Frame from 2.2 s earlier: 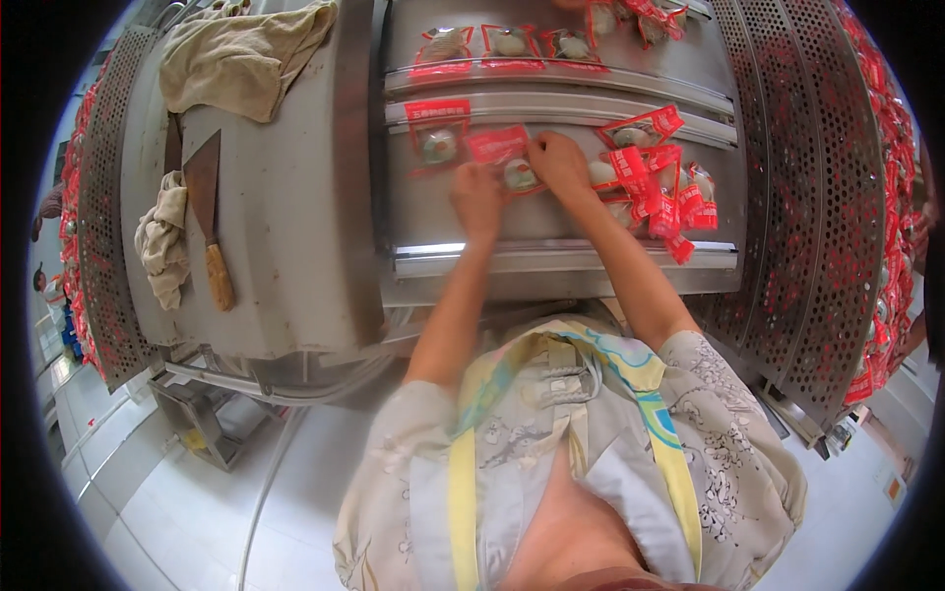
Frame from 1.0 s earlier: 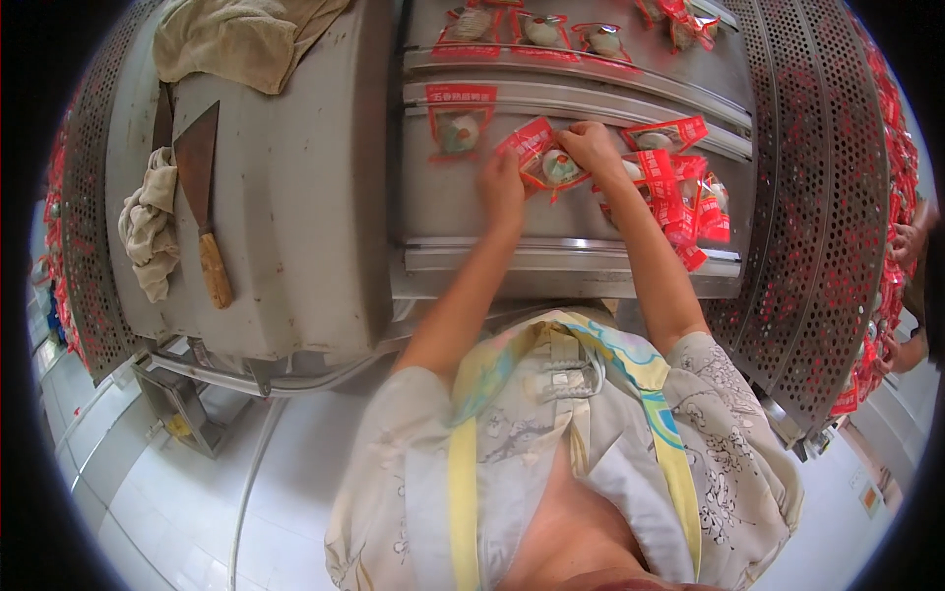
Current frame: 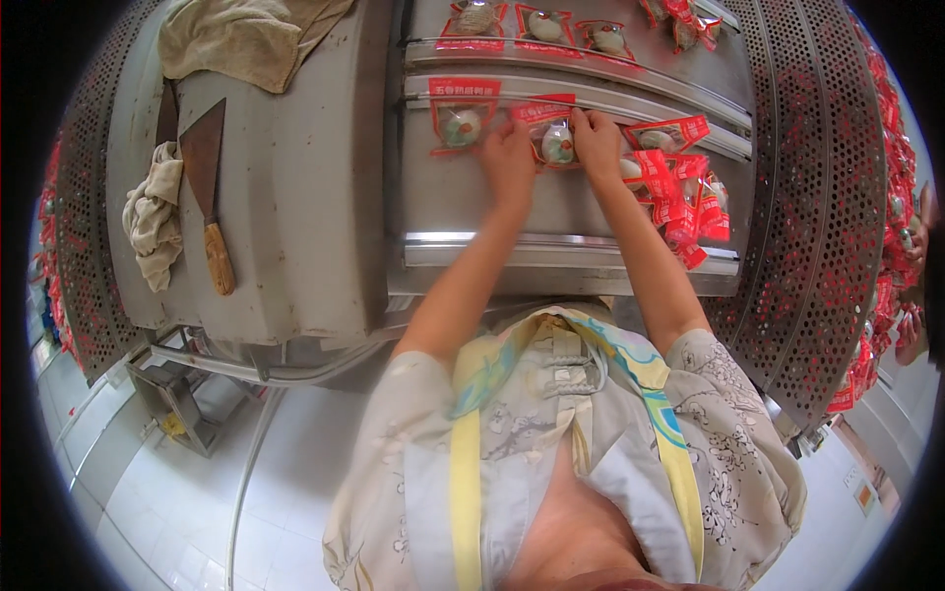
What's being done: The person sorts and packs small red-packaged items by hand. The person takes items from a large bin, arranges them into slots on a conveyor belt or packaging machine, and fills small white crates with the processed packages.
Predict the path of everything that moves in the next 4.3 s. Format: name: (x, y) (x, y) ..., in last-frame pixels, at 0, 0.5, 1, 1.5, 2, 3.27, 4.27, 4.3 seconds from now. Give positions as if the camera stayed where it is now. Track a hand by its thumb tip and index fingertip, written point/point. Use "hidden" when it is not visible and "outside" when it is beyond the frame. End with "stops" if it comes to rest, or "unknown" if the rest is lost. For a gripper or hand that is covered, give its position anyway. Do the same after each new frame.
red-edged egg packet: (549, 133) (541, 111) (540, 125) stops
red-edged egg packet: (638, 170) (631, 172) (623, 175) (561, 207) (498, 215) (466, 215) stops
left hand: (524, 127)/(524, 125) (552, 155)/(560, 138) (599, 196)/(594, 188) (555, 204)/(556, 215) (475, 235)/(466, 228) (454, 256)/(455, 247) (638, 210)/(633, 195) (632, 208)/(627, 195)
right hand: (573, 114)/(573, 123) (570, 90)/(579, 83) (638, 171)/(648, 159) (581, 195)/(583, 214) (524, 225)/(529, 231) (658, 193)/(660, 174) (679, 198)/(684, 185) (680, 208)/(684, 198)

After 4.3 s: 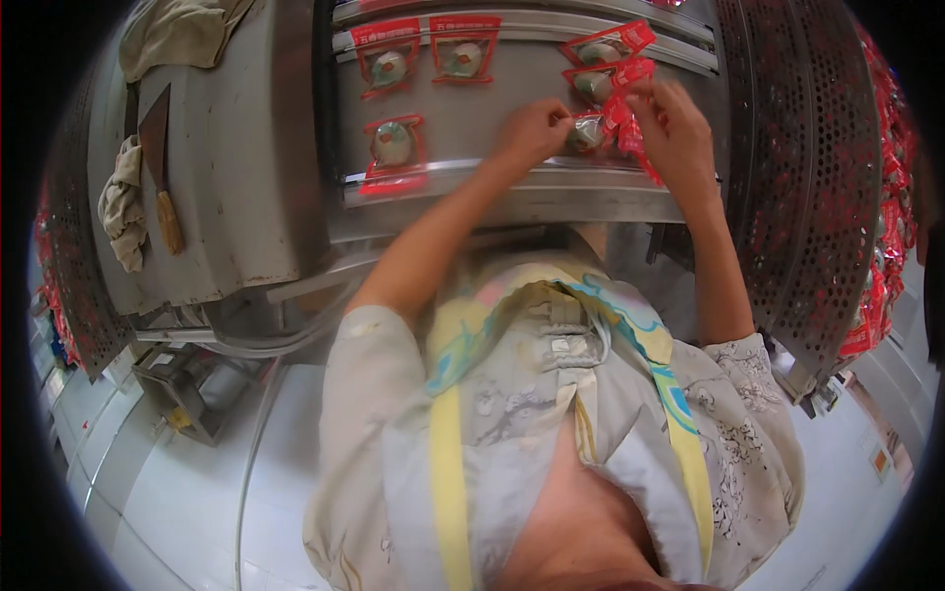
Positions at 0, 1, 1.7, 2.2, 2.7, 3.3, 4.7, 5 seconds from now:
red-edged egg packet: (594, 133) (533, 146) (475, 118) (469, 134) (469, 141) (464, 125) stops
red-edged egg packet: (600, 86) (600, 86) (600, 86) (600, 86) (600, 86) (605, 98) (546, 128) (549, 134)
left hand: (582, 126)/(577, 115) (508, 151)/(503, 152) (452, 147)/(452, 120) (442, 145)/(436, 132) (452, 200)/(451, 173) (581, 78)/(587, 67) (514, 136)/(513, 115) (520, 139)/(520, 114)
right hand: (625, 110)/(630, 100) (545, 151)/(543, 171) (505, 143)/(517, 141) (494, 151)/(511, 151) (551, 130)/(556, 129) (596, 127)/(589, 137) (561, 151)/(576, 155) (572, 155)/(584, 156)

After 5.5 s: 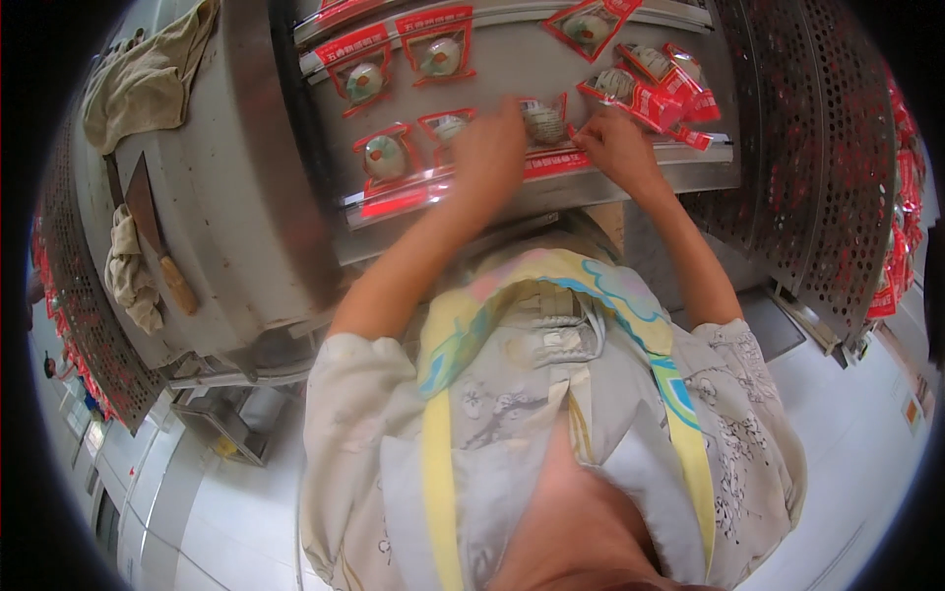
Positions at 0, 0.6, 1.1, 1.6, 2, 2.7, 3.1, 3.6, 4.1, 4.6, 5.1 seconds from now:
red-edged egg packet: (591, 24) (594, 24) (543, 36) (539, 58) (542, 65) (528, 36) (519, 33) stops
red-edged egg packet: (657, 68) (657, 68) (657, 68) (657, 68) (657, 68) (657, 68) (655, 67) (653, 67) (624, 41) (605, 45) (604, 51)
left hand: (518, 140)/(509, 127) (579, 41)/(574, 14) (522, 29)/(527, 36) (497, 46)/(506, 54) (496, 57)/(506, 61) (535, 63)/(540, 31) (470, 23)/(471, 0) (595, 97)/(608, 65) (611, 59)/(595, 36) (577, 39)/(576, 43) (568, 41)/(570, 41)
right hand: (578, 140)/(587, 137) (613, 31)/(615, 34) (561, 23)/(562, 32) (547, 38)/(553, 49) (547, 38)/(550, 51) (564, 16)/(568, 10) (537, 1)/outside (647, 62)/(636, 47) (648, 58)/(639, 39) (616, 37)/(606, 32) (615, 40)/(611, 41)

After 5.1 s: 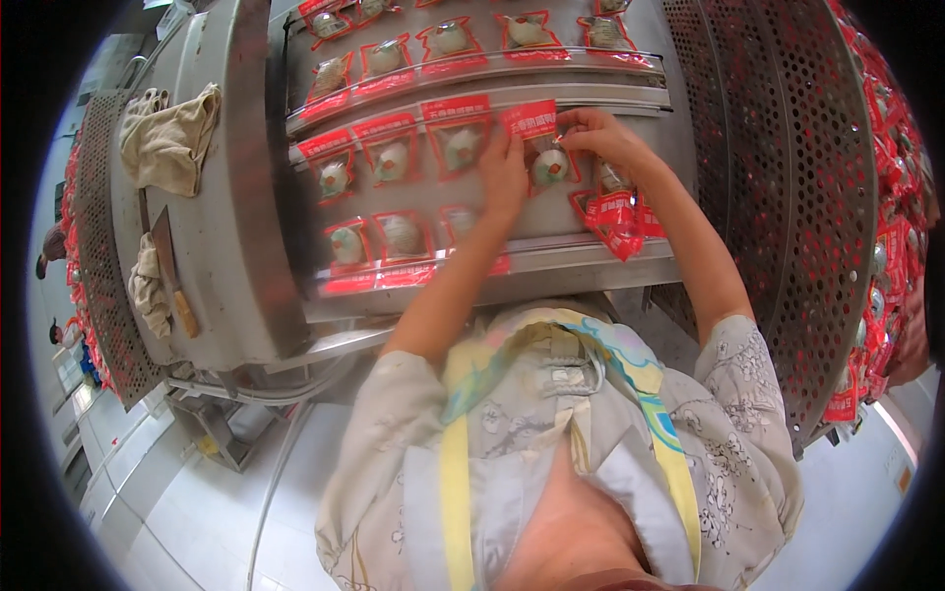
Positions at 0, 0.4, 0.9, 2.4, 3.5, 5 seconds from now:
red-edged egg packet: (542, 149) (546, 158) (553, 156) (545, 142) (533, 128) (533, 128)
red-edged egg packet: hidden hidden hidden hidden (641, 181) (618, 132)
left hand: (516, 138)/(522, 136) (513, 145)/(521, 148) (522, 149)/(531, 155) (552, 158)/(525, 133) (617, 178)/(627, 167) (609, 131)/(610, 125)
right hand: (559, 135)/(559, 135) (553, 136)/(568, 139) (556, 125)/(566, 135) (563, 118)/(568, 131) (648, 172)/(640, 159) (643, 123)/(630, 128)

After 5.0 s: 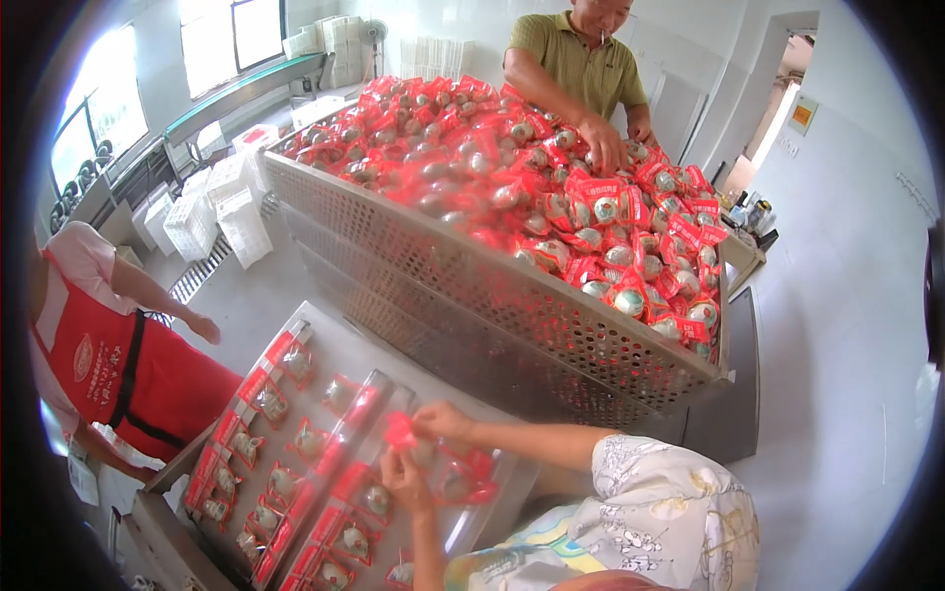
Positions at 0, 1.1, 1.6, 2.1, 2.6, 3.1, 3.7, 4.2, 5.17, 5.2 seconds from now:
red-edged egg packet: (409, 440) (405, 439) (413, 440) (433, 447) (412, 443) (409, 444) (397, 449) stops
red-edged egg packet: (459, 485) (459, 485) (459, 485) (459, 485) (459, 485) (462, 483) (471, 469) (460, 442) stops
red-edged egg packet: hidden hidden hidden (463, 451) (463, 451) (463, 451) (463, 451) (467, 453) (449, 519) (447, 519)
left hand: (403, 450)/(401, 443) (389, 450)/(404, 451) (393, 450)/(403, 448) (413, 462)/(418, 460) (405, 460)/(393, 460) (496, 500)/(483, 498) (499, 501)/(471, 485) (475, 489)/(465, 488) (431, 519)/(437, 512) (430, 520)/(436, 513)
right hand: (409, 425)/(409, 432) (409, 423)/(414, 433) (414, 421)/(419, 430) (423, 432)/(435, 427) (410, 422)/(420, 428) (387, 424)/(385, 414) (406, 425)/(399, 418) (471, 443)/(467, 443) (444, 514)/(456, 519) (442, 513)/(454, 518)

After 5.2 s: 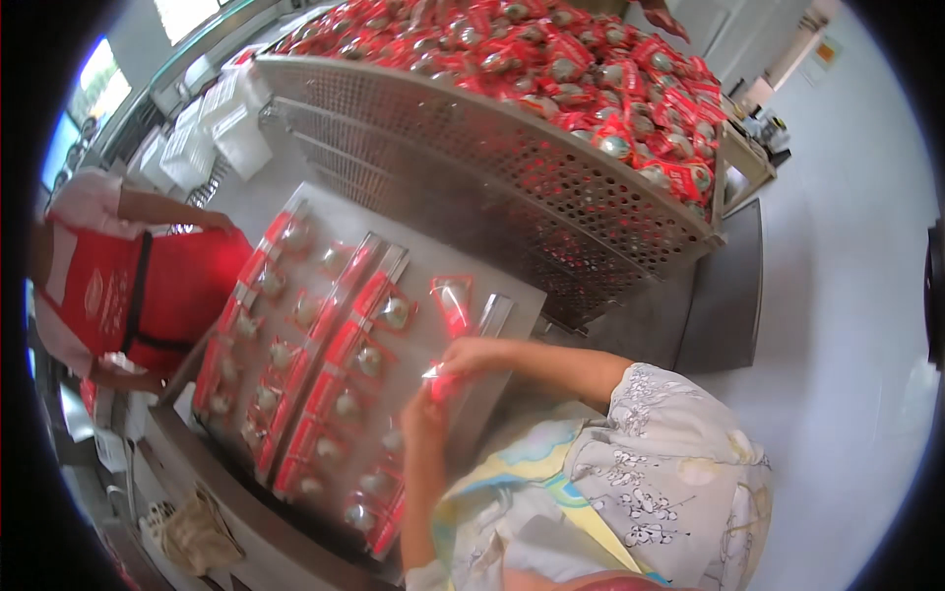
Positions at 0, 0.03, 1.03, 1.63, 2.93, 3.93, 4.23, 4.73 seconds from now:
red-edged egg packet: (440, 383) (438, 382) (424, 382) (411, 375) (420, 391) (436, 397) stops
left hand: (422, 383)/(428, 376) (421, 383)/(428, 377) (405, 397)/(413, 391) (422, 395)/(410, 389) (414, 402)/(397, 399) (448, 332)/(434, 329) (460, 309)/(460, 315) (467, 297)/(466, 306)
right hand: (434, 376)/(447, 383) (433, 375)/(445, 382) (417, 369)/(427, 374) (434, 366)/(438, 357) (442, 371)/(445, 360) (463, 301)/(486, 302) (470, 294)/(487, 308) (474, 295)/(477, 300)

